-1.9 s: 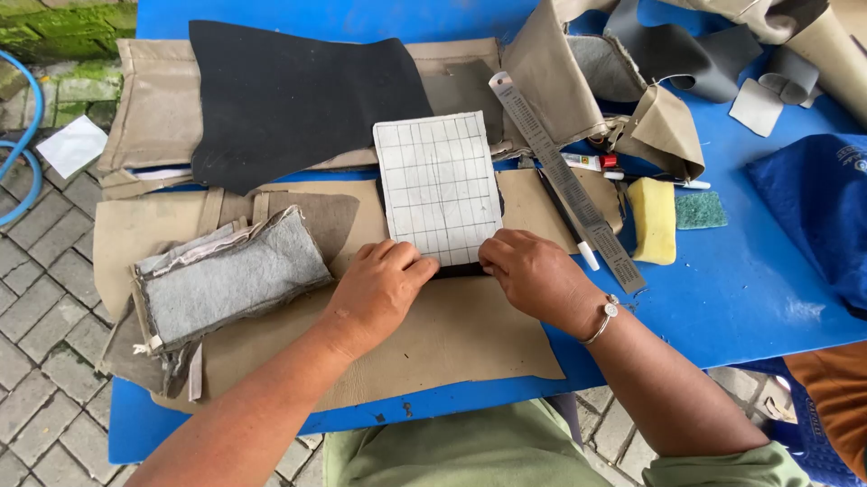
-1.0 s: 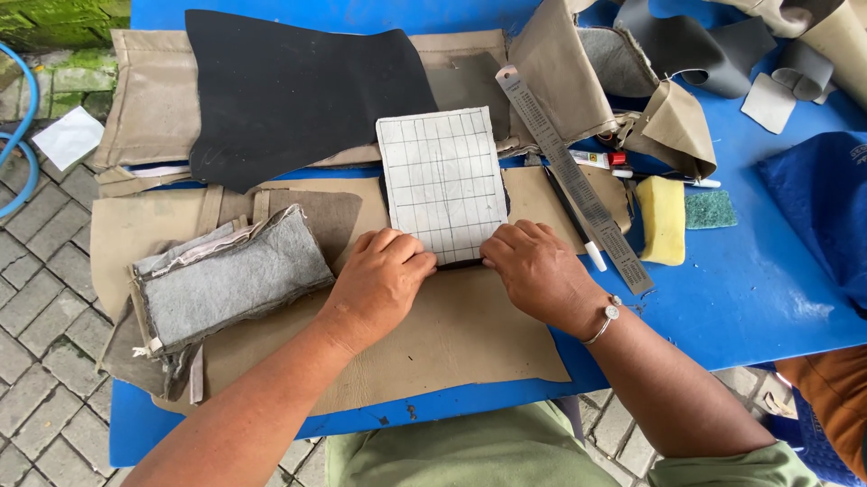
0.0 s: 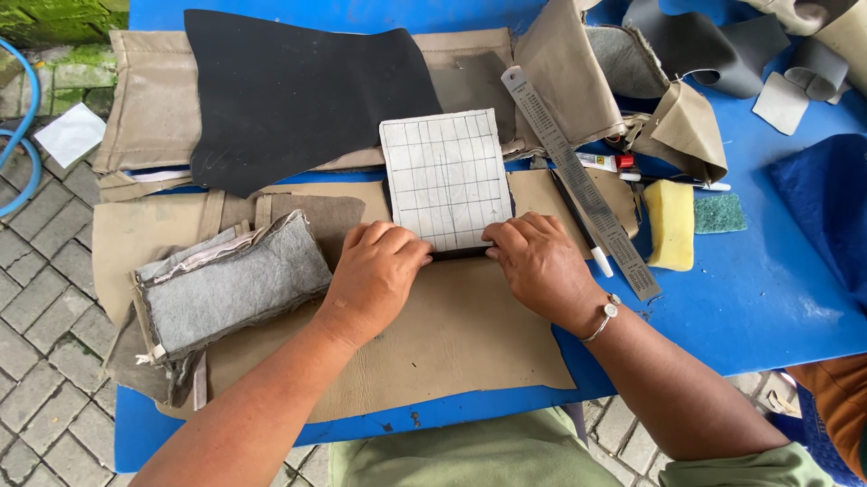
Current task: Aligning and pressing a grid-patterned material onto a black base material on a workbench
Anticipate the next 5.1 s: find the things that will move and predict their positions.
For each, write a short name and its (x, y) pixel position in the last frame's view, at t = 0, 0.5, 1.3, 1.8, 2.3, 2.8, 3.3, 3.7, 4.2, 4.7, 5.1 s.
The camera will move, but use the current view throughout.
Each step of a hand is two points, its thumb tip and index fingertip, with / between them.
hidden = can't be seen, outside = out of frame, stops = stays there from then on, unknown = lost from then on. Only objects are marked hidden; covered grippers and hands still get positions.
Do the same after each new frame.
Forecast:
left hand: (425, 255)/(423, 255) (426, 271)/(421, 256) (421, 242)/(421, 238) (421, 242)/(419, 235) (418, 250)/(415, 246) (416, 257)/(412, 240) (415, 261)/(410, 242) (415, 256)/(411, 249) (419, 242)/(413, 237) (417, 241)/(409, 241) (417, 228)/(417, 213)
right hand: (486, 249)/(490, 236) (477, 261)/(492, 247) (478, 230)/(482, 226) (481, 236)/(484, 224) (481, 241)/(486, 237) (482, 235)/(484, 239) (484, 232)/(482, 238) (481, 235)/(484, 235) (482, 233)/(484, 231) (481, 229)/(484, 225) (481, 219)/(479, 215)

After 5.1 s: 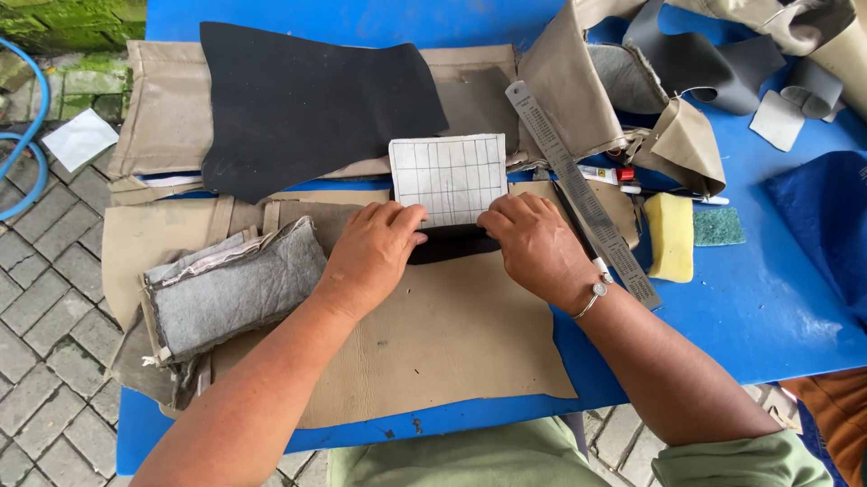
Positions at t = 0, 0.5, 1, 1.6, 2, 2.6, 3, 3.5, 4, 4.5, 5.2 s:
white grid-patterned sheet with black backing: (450, 189) (450, 187) (454, 209) (452, 212) (452, 212) (452, 204) (451, 202) (455, 229) (455, 224) (451, 217) (453, 215)
left hand: (422, 236)/(422, 222) (420, 244)/(414, 230) (414, 259)/(415, 250) (408, 256)/(414, 254) (419, 253)/(422, 251) (423, 235)/(424, 226) (420, 232)/(420, 223) (425, 258)/(418, 259) (420, 247)/(421, 241) (424, 234)/(418, 228) (433, 229)/(423, 223)
right hand: (485, 228)/(483, 225) (488, 235)/(484, 220) (494, 246)/(490, 236) (496, 243)/(492, 240) (492, 240)/(495, 243) (488, 226)/(485, 217) (479, 233)/(481, 215) (494, 244)/(491, 247) (502, 232)/(483, 231) (500, 226)/(480, 215) (478, 224)/(476, 214)

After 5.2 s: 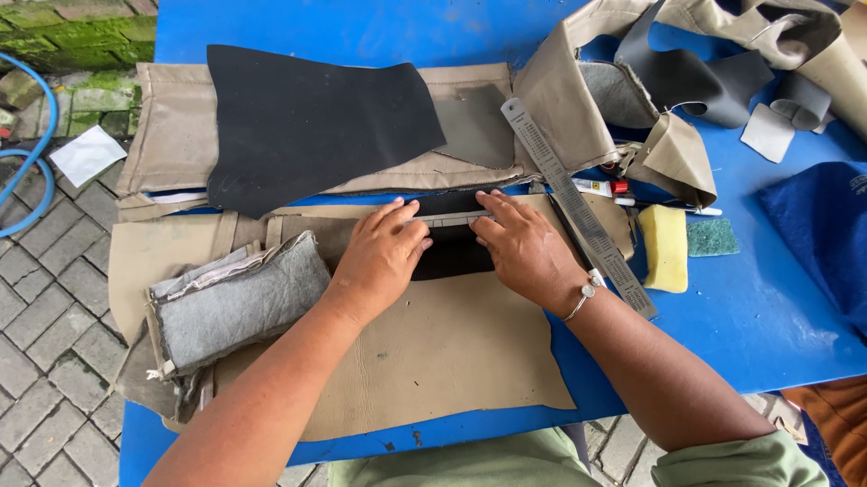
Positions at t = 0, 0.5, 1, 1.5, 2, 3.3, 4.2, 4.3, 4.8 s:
white grid-patterned sheet with black backing: (451, 229) (452, 240) (456, 262) (455, 260) (460, 268) (464, 294) (467, 319) stops
left hand: (431, 242)/(421, 236) (428, 246)/(431, 222) (435, 259)/(434, 251) (432, 245)/(434, 238) (426, 242)/(424, 233) (420, 252)/(419, 257) (421, 259)/(422, 260) (422, 259)/(421, 266) (423, 265)/(419, 259)
right hand: (476, 237)/(473, 228) (474, 242)/(472, 219) (476, 246)/(475, 233) (471, 241)/(475, 231) (476, 228)/(479, 224) (483, 240)/(481, 242) (483, 251)/(484, 246) stops

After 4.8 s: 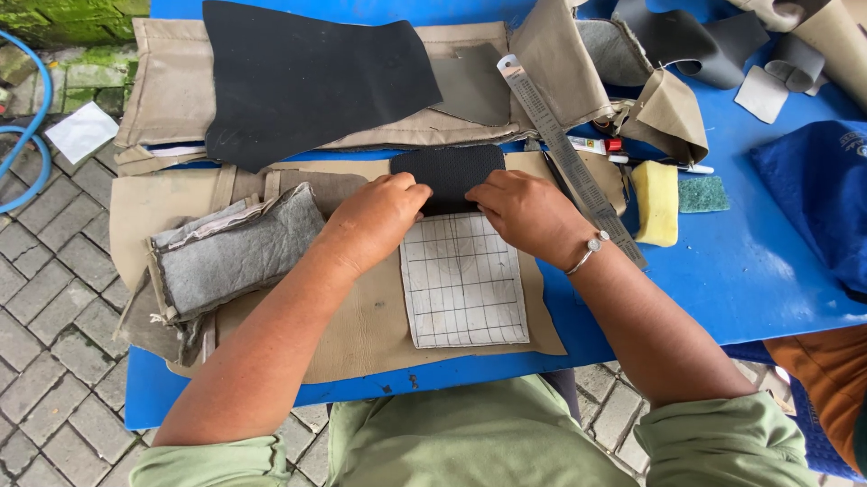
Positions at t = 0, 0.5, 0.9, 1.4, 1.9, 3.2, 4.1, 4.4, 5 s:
white grid-patterned sheet with black backing: (462, 275) (462, 278) (463, 281) (461, 274) (456, 247) (456, 252) (456, 255) (457, 257) (459, 251)
left hand: (419, 219)/(415, 212) (417, 224)/(418, 221) (421, 230)/(416, 232) (415, 223)/(413, 217) (413, 204)/(412, 205) (412, 211)/(411, 221) (414, 223)/(421, 221) (419, 226)/(421, 222) (414, 217)/(410, 213)

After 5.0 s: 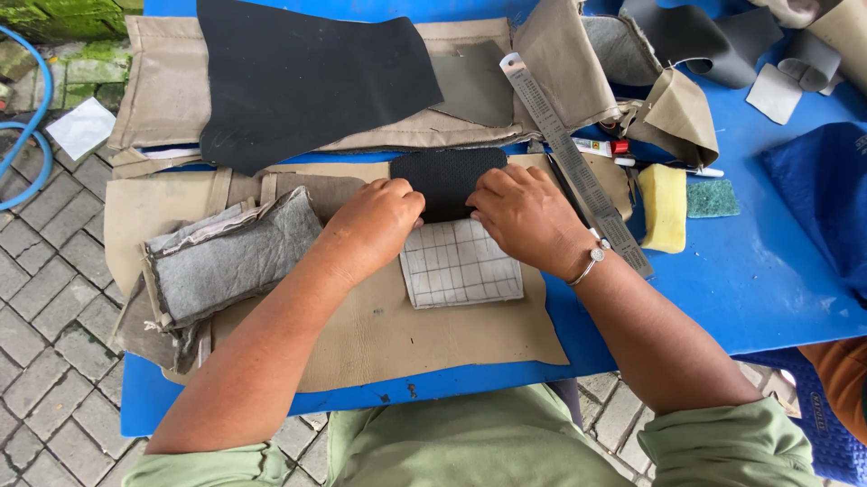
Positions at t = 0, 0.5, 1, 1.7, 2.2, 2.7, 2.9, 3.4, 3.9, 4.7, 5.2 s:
white grid-patterned sheet with black backing: (461, 257) (457, 241) (457, 242) (457, 247) (457, 249) (456, 218) (455, 219) (456, 221) (457, 224) (455, 227) (457, 231)
left hand: (415, 222)/(410, 218) (417, 207)/(417, 212) (418, 215)/(417, 205) (421, 232)/(421, 231) (421, 229)/(413, 222) (415, 199)/(417, 193) (414, 201)/(418, 200) (413, 210)/(420, 213) (419, 218)/(421, 209) (425, 223)/(422, 209) (425, 224)/(428, 229)
right hand: (473, 217)/(482, 208) (472, 204)/(476, 204) (476, 203)/(475, 198) (473, 221)/(478, 222) (476, 219)/(480, 213) (475, 186)/(480, 182) (471, 192)/(479, 187) (482, 194)/(480, 197) (480, 200)/(479, 199) (485, 210)/(478, 198) (484, 219)/(482, 216)

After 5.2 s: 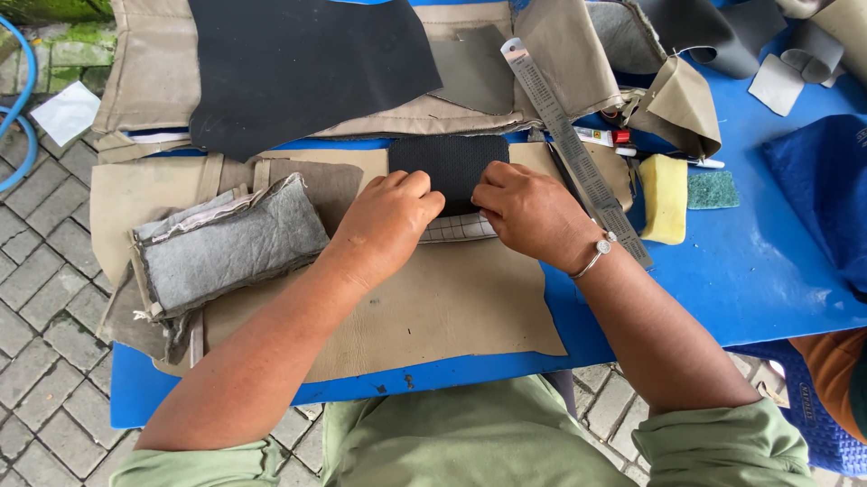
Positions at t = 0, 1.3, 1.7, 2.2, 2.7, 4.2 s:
white grid-patterned sheet with black backing: (455, 221) (458, 229) (459, 228) (458, 233) (461, 235) (456, 182)
left hand: (423, 214)/(426, 219) (425, 229)/(427, 229) (426, 230)/(429, 219) (424, 246)/(427, 224) (438, 244)/(436, 231) (426, 214)/(424, 205)
right hand: (483, 209)/(481, 205) (484, 222)/(482, 215) (479, 219)/(480, 207) (485, 236)/(484, 223) (482, 238)/(487, 229) (473, 221)/(476, 200)

